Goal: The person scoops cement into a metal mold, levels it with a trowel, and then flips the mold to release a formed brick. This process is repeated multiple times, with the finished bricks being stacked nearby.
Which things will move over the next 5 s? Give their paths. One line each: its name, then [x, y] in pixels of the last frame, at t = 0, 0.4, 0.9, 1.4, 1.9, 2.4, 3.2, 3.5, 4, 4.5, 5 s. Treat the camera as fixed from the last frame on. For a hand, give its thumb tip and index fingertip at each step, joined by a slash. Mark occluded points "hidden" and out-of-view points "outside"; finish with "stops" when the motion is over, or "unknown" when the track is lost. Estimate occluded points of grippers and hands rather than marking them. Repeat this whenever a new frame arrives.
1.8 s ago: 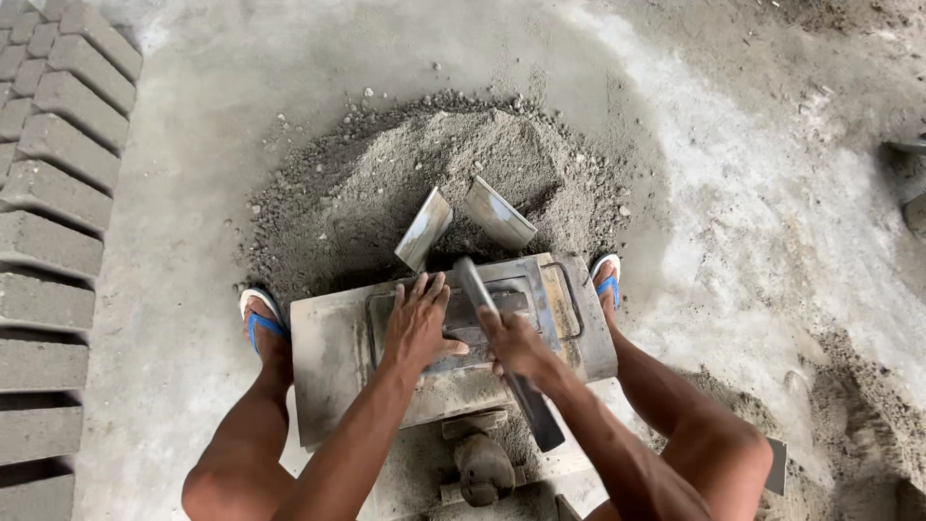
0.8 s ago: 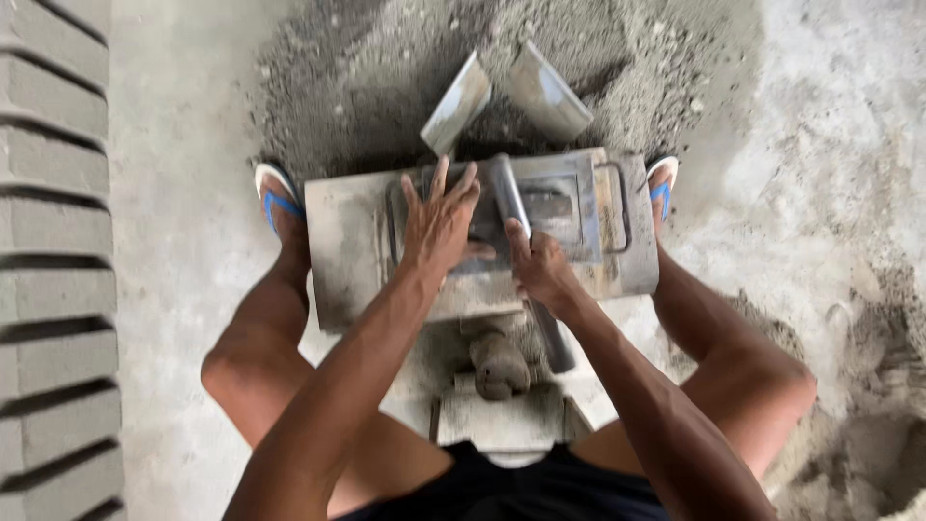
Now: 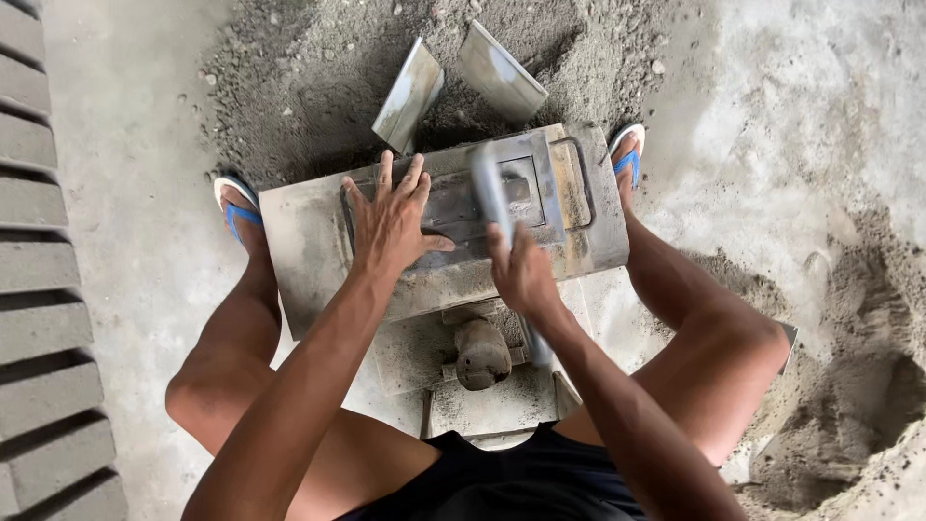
metal pipe: [511, 253] [501, 261] [607, 195] [585, 180] stops
metal brick mold with handles: [463, 203] [463, 203] [471, 211] [471, 209] [444, 158] [502, 365] [483, 329] [470, 325] stops
metal mold lid plate: [460, 203] [460, 203] [471, 210] [471, 210] [445, 154] [500, 369] [504, 377] [504, 377] [504, 377] [513, 371] [524, 365]
left hand: [459, 254]/[426, 185] [460, 250]/[423, 184] [354, 178]/[362, 203] [354, 186]/[359, 215] [326, 157]/[337, 186] [388, 329]/[386, 357] [406, 341]/[403, 357] [381, 289]/[390, 305] [210, 205]/[234, 205] [305, 215]/[318, 224] [551, 406]/[524, 352]
right hand: [495, 231]/[494, 260] [483, 239]/[482, 260] [591, 201]/[610, 197] [569, 151]/[582, 154] [524, 73]/[516, 80] [609, 298]/[600, 306] [564, 290]/[554, 290] [524, 236]/[552, 205] [348, 255]/[315, 256] [423, 122]/[416, 118] [585, 338]/[568, 314]

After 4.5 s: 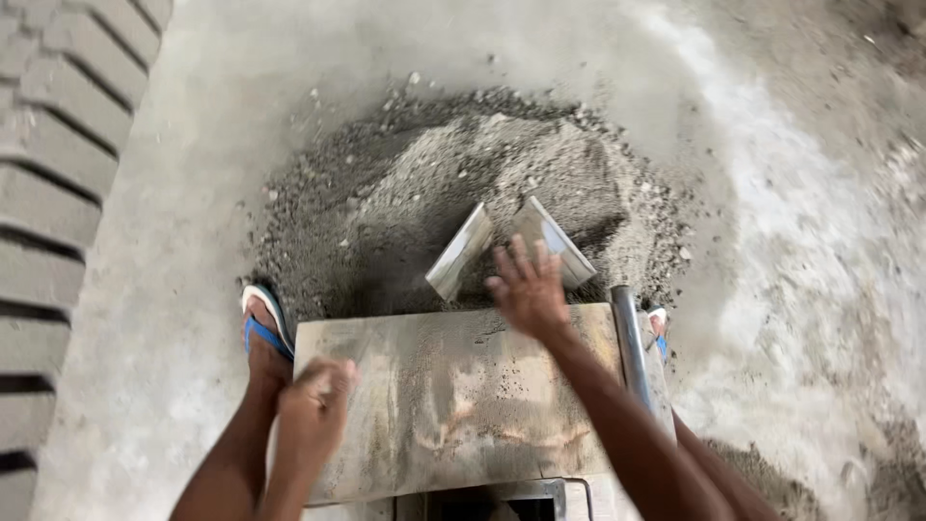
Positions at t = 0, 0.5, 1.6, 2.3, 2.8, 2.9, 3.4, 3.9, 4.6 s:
metal mold lid plate: outside outside [337, 432] [332, 407] stops
cement brick: outside outside outside outside outside outside [233, 355] hidden hidden
left hand: [351, 382]/[360, 391] outside [392, 435]/[349, 406] [405, 482]/[414, 485] outside outside outside unknown
right hand: [482, 297]/[474, 289] outside [394, 409]/[367, 396] [616, 460]/[594, 455] outside outside [354, 71]/[340, 184] unknown

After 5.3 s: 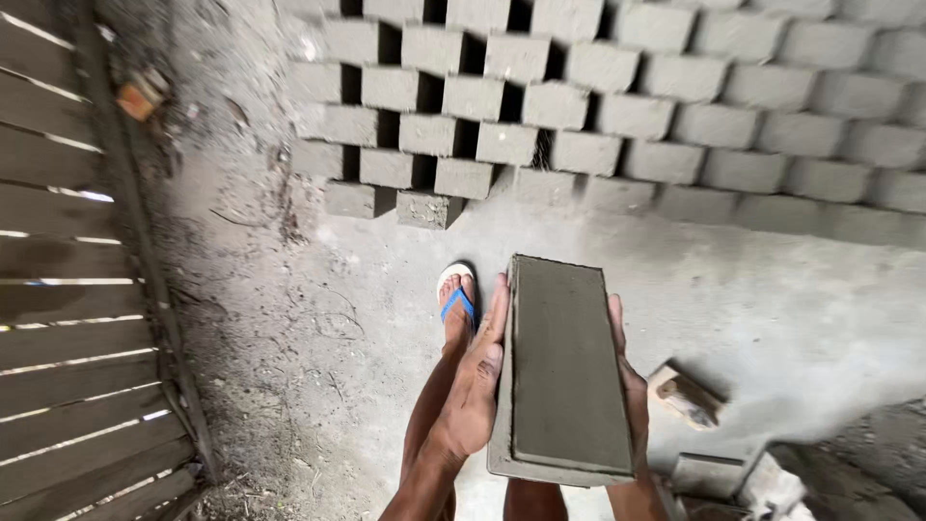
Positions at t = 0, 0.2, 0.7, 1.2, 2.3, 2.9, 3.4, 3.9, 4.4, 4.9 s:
cement brick: [564, 369] [501, 262] [492, 217] [492, 220] hidden hidden hidden hidden hidden hidden
black rectangular base plate: hidden hidden [501, 279] [503, 275] outside outside outside outside outside outside
left hand: [497, 351]/[503, 288] [469, 263]/[475, 238] [467, 214]/[473, 212] [467, 201]/[478, 207] outside outside outside outside outside outside
right hand: [611, 345]/[611, 302] [540, 257]/[522, 254] [520, 219]/[505, 224] [521, 227]/[509, 228] outside outside outside outside outside outside

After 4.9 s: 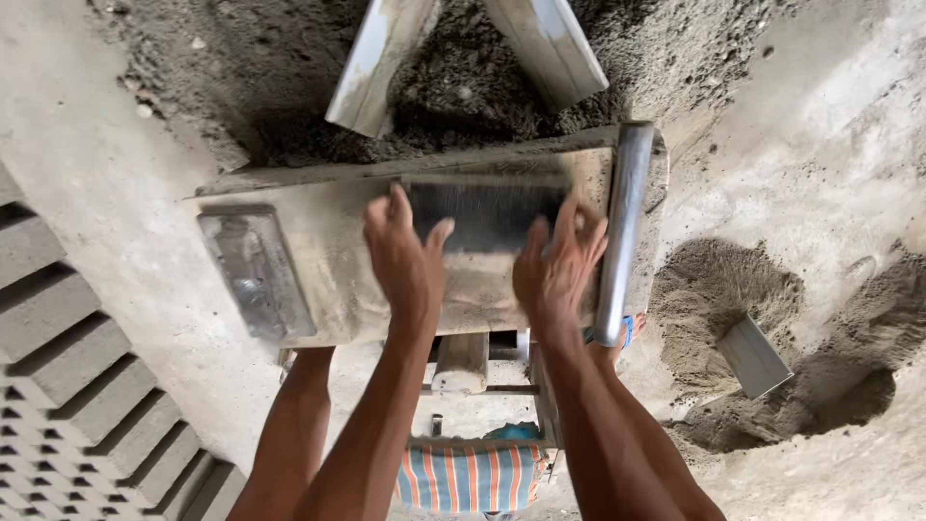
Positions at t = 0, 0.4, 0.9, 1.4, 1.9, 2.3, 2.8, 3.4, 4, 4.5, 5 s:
metal brick mold with handles: [477, 352] [477, 352] [477, 352] [477, 352] [468, 323] [470, 351] [443, 314] [459, 282] stops
black rectangular base plate: [485, 217] [460, 246] [459, 242] [459, 231] [459, 231] [459, 231] [459, 231] hidden hidden hidden hidden
flat metal scraper: [379, 61] [379, 61] [379, 61] [379, 61] [379, 61] [379, 61] [379, 61] [379, 61] outside outside [324, 41]
flat metal scraper: [550, 48] [550, 48] [550, 48] [550, 48] [550, 48] [550, 48] [550, 48] [550, 48] outside outside outside
left hand: [452, 236]/[400, 204] [424, 273]/[370, 248] [415, 298]/[363, 271] [407, 383]/[403, 379] [392, 326]/[375, 320] [369, 342]/[379, 351] [266, 332]/[286, 316] [293, 151]/[288, 128] outside outside [321, 92]/[321, 93]
right hand: [544, 229]/[567, 204] [518, 266]/[533, 232] [535, 291]/[550, 259] [542, 364]/[539, 365] [553, 323]/[573, 302] [568, 346]/[564, 353] [615, 298]/[591, 307] [608, 160]/[616, 138] outside outside [532, 35]/[536, 50]

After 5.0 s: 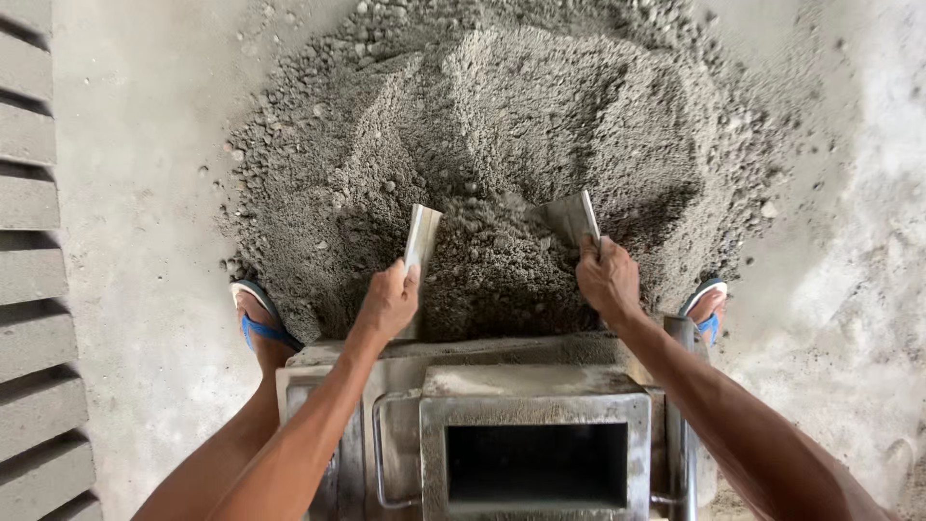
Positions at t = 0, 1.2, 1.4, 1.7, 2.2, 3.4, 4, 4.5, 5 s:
flat metal scraper: [418, 253] [467, 357] [509, 369] [552, 411] [473, 278] [391, 284] [460, 428] [472, 462] [488, 456]
flat metal scraper: [576, 224] [684, 365] [677, 423] [597, 502] [591, 409] [500, 345] outside outside outside
left hand: [415, 289]/[408, 288] [450, 445]/[443, 403] [467, 459]/[460, 417] [491, 467]/[496, 445] [437, 347]/[441, 318] [373, 331]/[363, 293] [431, 517]/[426, 468] outside/[444, 507] outside/[469, 474]
right hand: [584, 259]/[584, 267] [680, 426]/[665, 437] [709, 489]/[689, 508] outside [660, 440]/[628, 431] [514, 344]/[511, 327] outside outside outside

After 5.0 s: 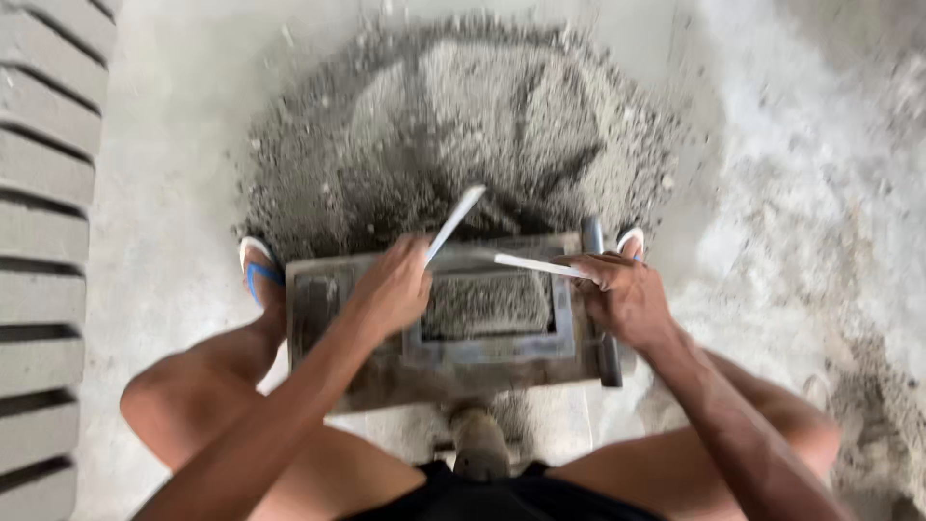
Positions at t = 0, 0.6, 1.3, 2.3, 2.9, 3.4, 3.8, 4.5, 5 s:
metal brick mold with handles: [488, 307] [488, 307] [488, 307] [484, 305] [513, 289] stops
flat metal scraper: [451, 227] [429, 252] [341, 314] [459, 168] stops
flat metal scraper: [543, 268] [558, 271] [611, 332] [535, 161] stops
wooden tamper with handle: [304, 477] [304, 477] [304, 477] [304, 477] [304, 477] [304, 477] [304, 477] [179, 419] [471, 276]
left hand: [427, 276]/[439, 250] [441, 321]/[424, 287] [357, 358]/[350, 335] [372, 263]/[384, 274] [354, 281]/[353, 257] [201, 513]/[187, 497] [254, 464]/[208, 453] [162, 424]/[146, 393] [521, 296]/[495, 244]
right hand: [572, 284]/[555, 284] [577, 334]/[567, 294] [616, 345]/[620, 349] [595, 291]/[591, 283] [610, 285]/[599, 297] [258, 438]/[229, 434] [207, 463]/[195, 435] [388, 288]/[395, 304] [633, 266]/[633, 257]

